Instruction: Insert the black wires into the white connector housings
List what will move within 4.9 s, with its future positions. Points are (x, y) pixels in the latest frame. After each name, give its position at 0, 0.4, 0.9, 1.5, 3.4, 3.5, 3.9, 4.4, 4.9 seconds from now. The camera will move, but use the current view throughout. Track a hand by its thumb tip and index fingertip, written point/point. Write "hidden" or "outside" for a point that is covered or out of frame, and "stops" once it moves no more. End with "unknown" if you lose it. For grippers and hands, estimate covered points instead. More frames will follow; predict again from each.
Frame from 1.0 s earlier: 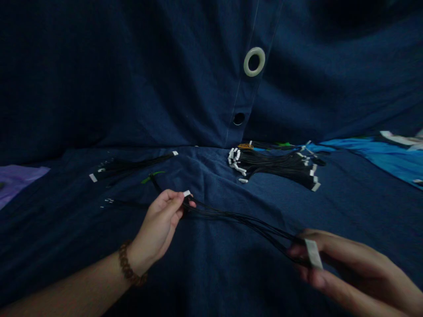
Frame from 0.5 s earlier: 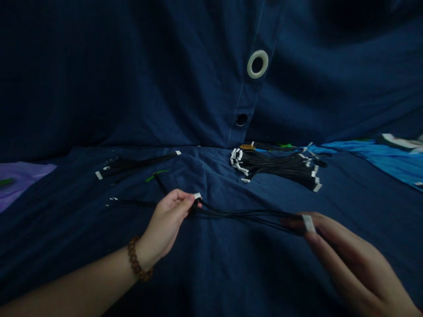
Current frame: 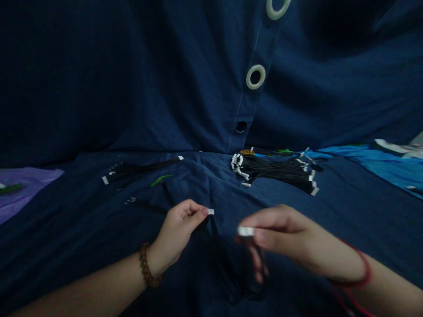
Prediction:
black wire harness with white connectors: (221, 251) (213, 237) (214, 235) (216, 240) (219, 233) (221, 232) (209, 253) (218, 246) (215, 247)
left hand: (209, 209)/(207, 213) (211, 213)/(204, 222) (210, 210)/(207, 219) (216, 221)/(209, 223) unknown
right hand: (252, 229)/(237, 238) (222, 222)/(224, 224) (222, 222)/(225, 226) (216, 228)/(212, 219) (218, 214)/(219, 215) (218, 217)/(219, 217) (213, 253)/(211, 246) (215, 231)/(215, 231) (214, 226)/(210, 220)

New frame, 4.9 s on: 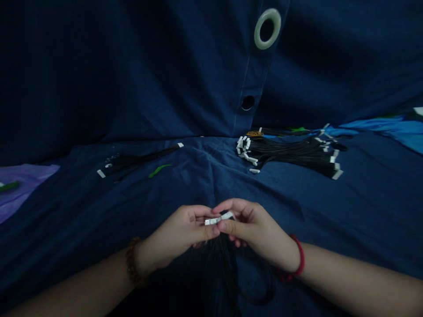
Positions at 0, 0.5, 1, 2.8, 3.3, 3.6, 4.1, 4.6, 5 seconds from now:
black wire harness with white connectors: (219, 247) (216, 244) (208, 232) (216, 238) (221, 252) (222, 250) (223, 249) (213, 226) (214, 195)
left hand: (225, 225)/(224, 224) (219, 220)/(220, 225) (209, 208)/(211, 210) (217, 224)/(224, 232) (221, 237)/(224, 232) (221, 241)/(219, 238) (224, 233)/(225, 237) (212, 208)/(215, 209) (216, 188)/(214, 190)
right hand: (217, 224)/(212, 215) (223, 226)/(213, 205) (242, 199)/(228, 193) (184, 202)/(184, 201) (233, 229)/(225, 231) (233, 230)/(230, 230) (220, 223)/(228, 226) (240, 239)/(226, 229) (225, 185)/(215, 178)

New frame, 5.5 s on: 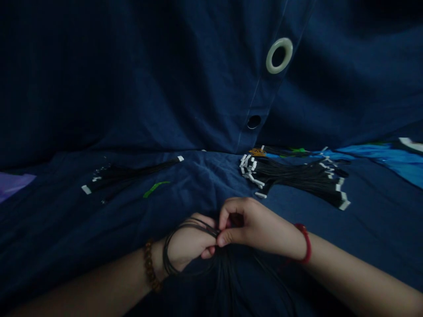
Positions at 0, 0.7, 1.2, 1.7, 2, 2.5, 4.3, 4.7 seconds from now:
black wire harness with white connectors: (219, 248) (212, 240) (223, 252) (223, 249) (222, 247) (223, 246) (223, 242) (223, 242)
left hand: (229, 243)/(224, 240) (225, 245)/(221, 244) (229, 243)/(234, 245) (226, 238)/(231, 239) (227, 233)/(231, 231) (230, 231)/(233, 238) (226, 232)/(229, 234) (229, 231)/(231, 220)
right hand: (215, 242)/(221, 232) (207, 245)/(219, 243) (255, 288)/(248, 288) (247, 264)/(252, 277) (240, 263)/(235, 281) (231, 249)/(229, 267) (319, 171)/(293, 182) unknown

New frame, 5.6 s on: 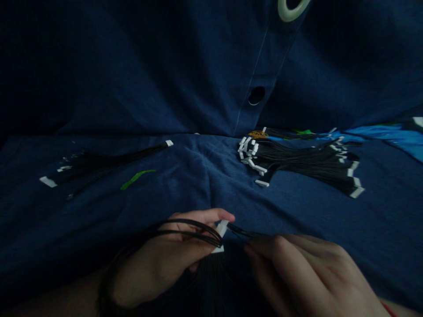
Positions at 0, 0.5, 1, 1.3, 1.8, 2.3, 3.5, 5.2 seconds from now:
black wire harness with white connectors: (217, 254) (220, 259) (217, 250) (216, 251) (214, 249) (215, 245) (221, 255) (214, 245)
left hand: (225, 244)/(233, 222) (229, 248)/(240, 234) (220, 230)/(230, 222) (224, 230)/(231, 218) (222, 228)/(229, 215) (222, 227)/(227, 217) (228, 238)/(231, 218) (217, 226)/(221, 211)
right hand: (262, 254)/(259, 271) (253, 260)/(255, 280) (249, 289)/(233, 285) (241, 285)/(222, 284) unknown

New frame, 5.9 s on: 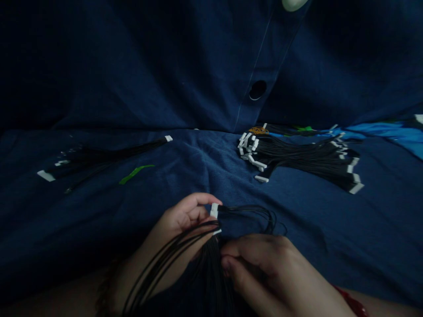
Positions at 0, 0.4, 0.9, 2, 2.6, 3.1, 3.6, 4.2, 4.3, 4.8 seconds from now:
black wire harness with white connectors: (213, 240) (213, 239) (215, 240) (222, 266) (218, 254) (219, 256) (220, 259) (221, 263) (223, 266) (218, 251)
left hand: (223, 222)/(220, 206) (221, 223)/(219, 207) (223, 220)/(220, 208) (232, 250)/(233, 228) (225, 239)/(228, 221) (227, 239)/(226, 226) (234, 247)/(229, 229) (232, 249)/(229, 227) (236, 249)/(233, 234) (225, 238)/(227, 226)
right hand: (233, 262)/(229, 286) (235, 260)/(230, 266) (239, 264)/(224, 275) unknown

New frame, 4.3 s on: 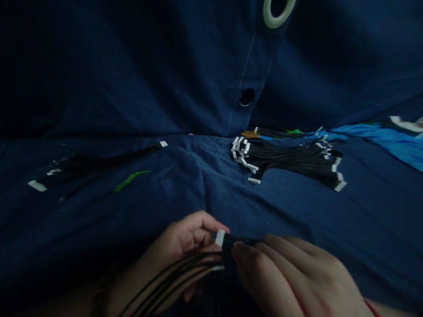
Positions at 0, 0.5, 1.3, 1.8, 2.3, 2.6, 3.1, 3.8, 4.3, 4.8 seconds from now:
black wire harness with white connectors: (217, 266) (213, 253) (212, 264) stops
left hand: (229, 248)/(227, 235) (219, 239)/(221, 228) (225, 245)/(223, 235) (225, 251)/(221, 234) (223, 245)/(221, 238) (224, 251)/(224, 241) (224, 254)/(220, 244) (222, 249)/(220, 244) (223, 253)/(220, 245) (227, 251)/(219, 244)

